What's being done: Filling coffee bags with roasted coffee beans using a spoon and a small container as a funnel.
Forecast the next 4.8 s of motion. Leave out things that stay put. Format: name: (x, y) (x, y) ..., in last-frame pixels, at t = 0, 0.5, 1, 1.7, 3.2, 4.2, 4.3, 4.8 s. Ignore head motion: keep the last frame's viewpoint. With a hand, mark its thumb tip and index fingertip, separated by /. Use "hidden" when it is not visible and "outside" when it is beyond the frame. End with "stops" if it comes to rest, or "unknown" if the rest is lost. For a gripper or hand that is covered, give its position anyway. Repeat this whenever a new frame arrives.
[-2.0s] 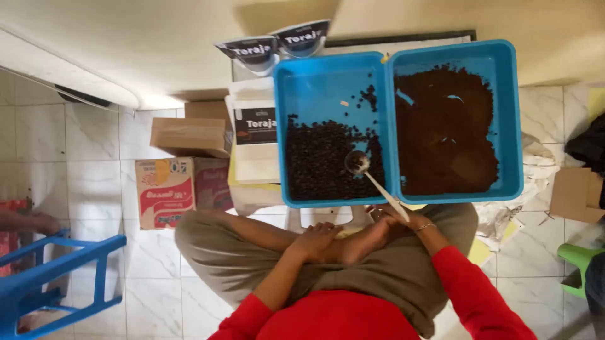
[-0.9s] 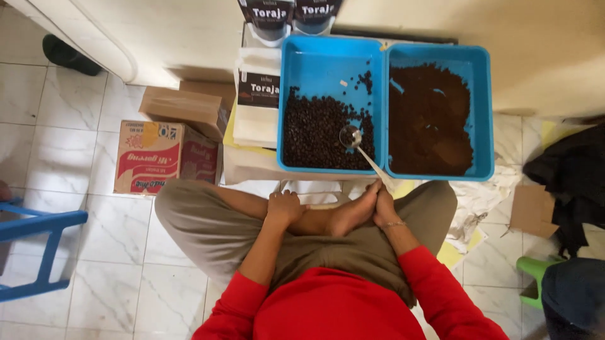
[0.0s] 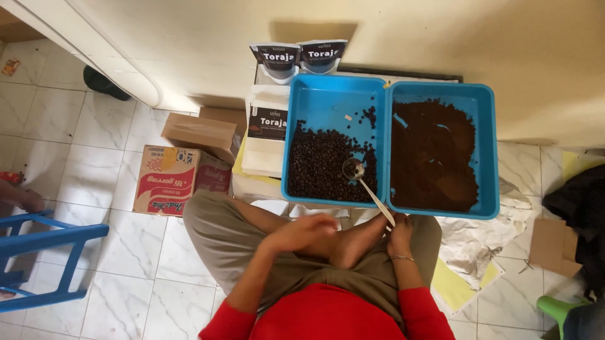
white Toraja coffee pouch with dark label: (267, 136) (267, 136) (267, 136) (267, 136) (315, 182) (315, 198) (315, 198) (309, 196)
left hand: (326, 230)/(331, 223) (246, 157)/(236, 153) (255, 164)/(247, 160) (257, 165)/(249, 160) (273, 194)/(277, 195) (276, 190)/(279, 194) (276, 189)/(279, 193) (277, 193)/(272, 181)
right hand: (400, 212)/(398, 212) (397, 215)/(390, 214) (402, 213)/(395, 211) (398, 215)/(392, 213) (349, 208)/(358, 193) (347, 209)/(355, 192) (347, 209)/(354, 193) (343, 210)/(349, 204)

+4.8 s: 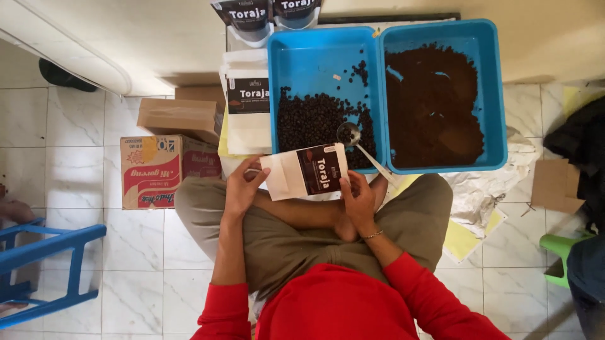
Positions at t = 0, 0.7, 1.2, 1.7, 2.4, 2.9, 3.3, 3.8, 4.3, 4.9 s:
white Toraja coffee pouch with dark label: (304, 172) (306, 174) (297, 173) (301, 173) (284, 175) (285, 176) (284, 178) (299, 195) (303, 195) (297, 184)
left hand: (269, 172)/(262, 160) (272, 181)/(263, 151) (261, 170)/(252, 150) (268, 171)/(262, 151) (316, 199)/(299, 190) (311, 205)/(308, 213) (311, 210)/(302, 213) (309, 209)/(302, 216) (305, 209)/(300, 217) (326, 216)/(320, 219)
right hand: (342, 181)/(347, 173) (341, 180)/(344, 172) (333, 184)/(334, 182) (335, 182)/(337, 181) (318, 202)/(310, 200) (310, 217)/(311, 197) (314, 215)/(310, 211) (310, 210)/(311, 211) (316, 209)/(324, 214) (325, 214)/(318, 192)

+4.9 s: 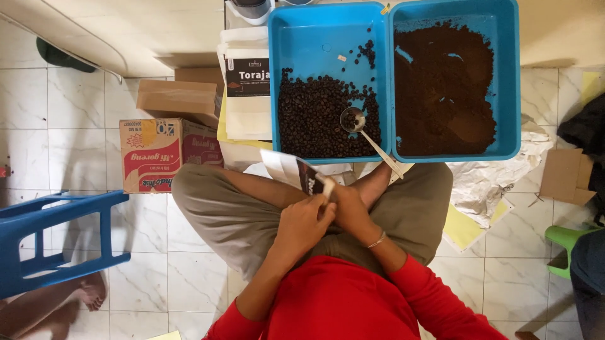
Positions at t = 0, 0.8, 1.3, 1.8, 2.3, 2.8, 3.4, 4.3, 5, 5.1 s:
white Toraja coffee pouch with dark label: (298, 174) (309, 173) (306, 173) (305, 174) (315, 160) (300, 175) (310, 174) (280, 170) (275, 161) (274, 161)
left hand: (327, 207)/(321, 209) (257, 160)/(251, 156) (257, 158)/(252, 154) (253, 161)/(257, 165) (267, 161)/(257, 150) (323, 195)/(330, 151) (314, 172)/(309, 152) (261, 178)/(263, 133) (232, 151)/(254, 135) (232, 154)/(254, 137)
right hand: (326, 204)/(320, 182) (338, 194)/(335, 182) (336, 194)/(333, 185) (334, 191)/(332, 184) (346, 176)/(346, 171) (338, 180)/(335, 182) (336, 171)/(324, 153) (302, 226)/(313, 153) (297, 202)/(323, 150) (298, 196)/(323, 149)

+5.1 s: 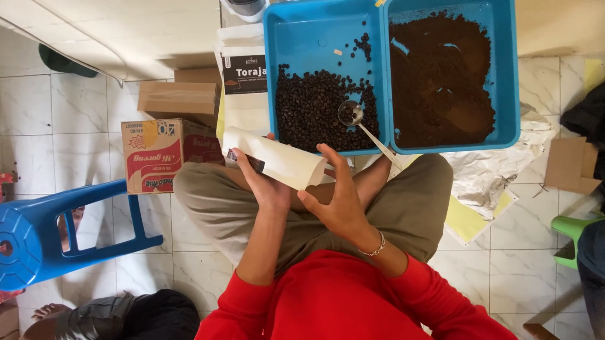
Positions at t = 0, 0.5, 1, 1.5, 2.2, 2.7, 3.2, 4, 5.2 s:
white Toraja coffee pouch with dark label: (274, 159) (274, 160) (272, 159) (273, 156) (271, 152) (306, 143) (248, 119) (236, 120) (244, 124)
long-handled metal spoon: (369, 134) (369, 134) (369, 134) (369, 134) (369, 134) (369, 134) (369, 134) (369, 138) (364, 119)
left hand: (233, 152)/(255, 136) (229, 155)/(253, 138) (231, 150)/(251, 139) (239, 139)/(241, 144) (260, 138)/(244, 142) (327, 161)/(290, 121) (273, 125)/(259, 101) (256, 115)/(247, 99) (265, 117)/(266, 98)
right hand: (297, 193)/(322, 145) (299, 185)/(312, 182) (312, 180)/(315, 183) (313, 177)/(317, 185) (346, 176)/(329, 172) (347, 171)/(342, 166) (358, 167)/(355, 161) (385, 152)/(394, 149) (393, 131)/(381, 122)

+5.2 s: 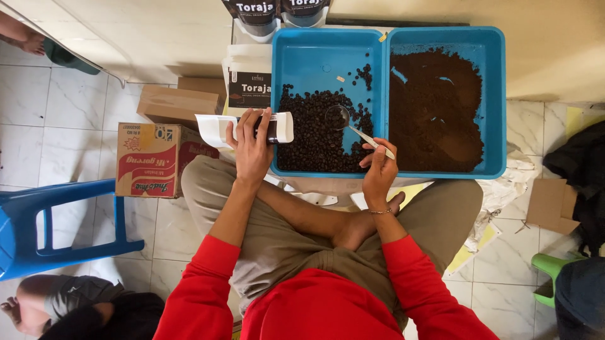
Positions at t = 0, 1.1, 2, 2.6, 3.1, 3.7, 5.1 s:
white Toraja coffee pouch with dark label: (247, 129) (261, 133) stops
long-handled metal spoon: (359, 133) (310, 152) (359, 138) (318, 156) (358, 142) (358, 137) (363, 154)
left hand: (267, 125)/(270, 107) (286, 131)/(283, 111) (289, 138)/(287, 111) (290, 134)/(292, 113) (289, 135)/(288, 113) (287, 135)/(288, 113) (288, 130)/(286, 111)
right hand: (385, 148)/(375, 140) (326, 176)/(318, 167) (384, 158)/(378, 150) (326, 179)/(316, 172) (367, 158)/(361, 154) (380, 165)/(371, 157) (377, 177)/(372, 171)

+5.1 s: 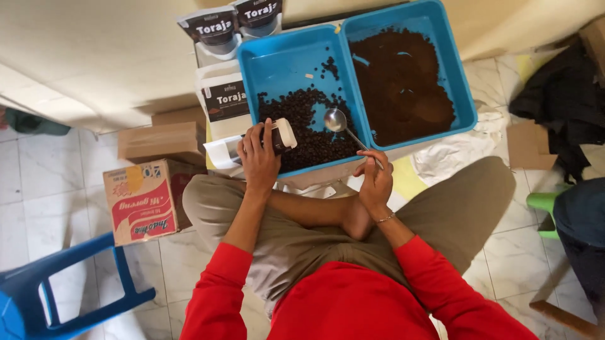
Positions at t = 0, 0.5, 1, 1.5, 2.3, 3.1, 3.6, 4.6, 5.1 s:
long-handled metal spoon: (353, 136) (336, 151) (339, 150) (344, 152) (339, 161) (338, 153) (338, 119) (338, 109) (336, 123)
left hand: (274, 136)/(268, 118) (278, 135)/(270, 117) (282, 140)/(269, 116) (283, 140)/(263, 114) (286, 147)/(265, 115) (282, 137)/(259, 117) (282, 141)/(263, 119) stops
right hand: (370, 157)/(363, 152) (353, 174)/(346, 166) (357, 175)/(348, 166) (361, 176)/(352, 168) (364, 183)/(355, 175) (368, 175)/(359, 167) (362, 141)/(353, 135) (359, 134)/(349, 124) (368, 135)/(355, 130)

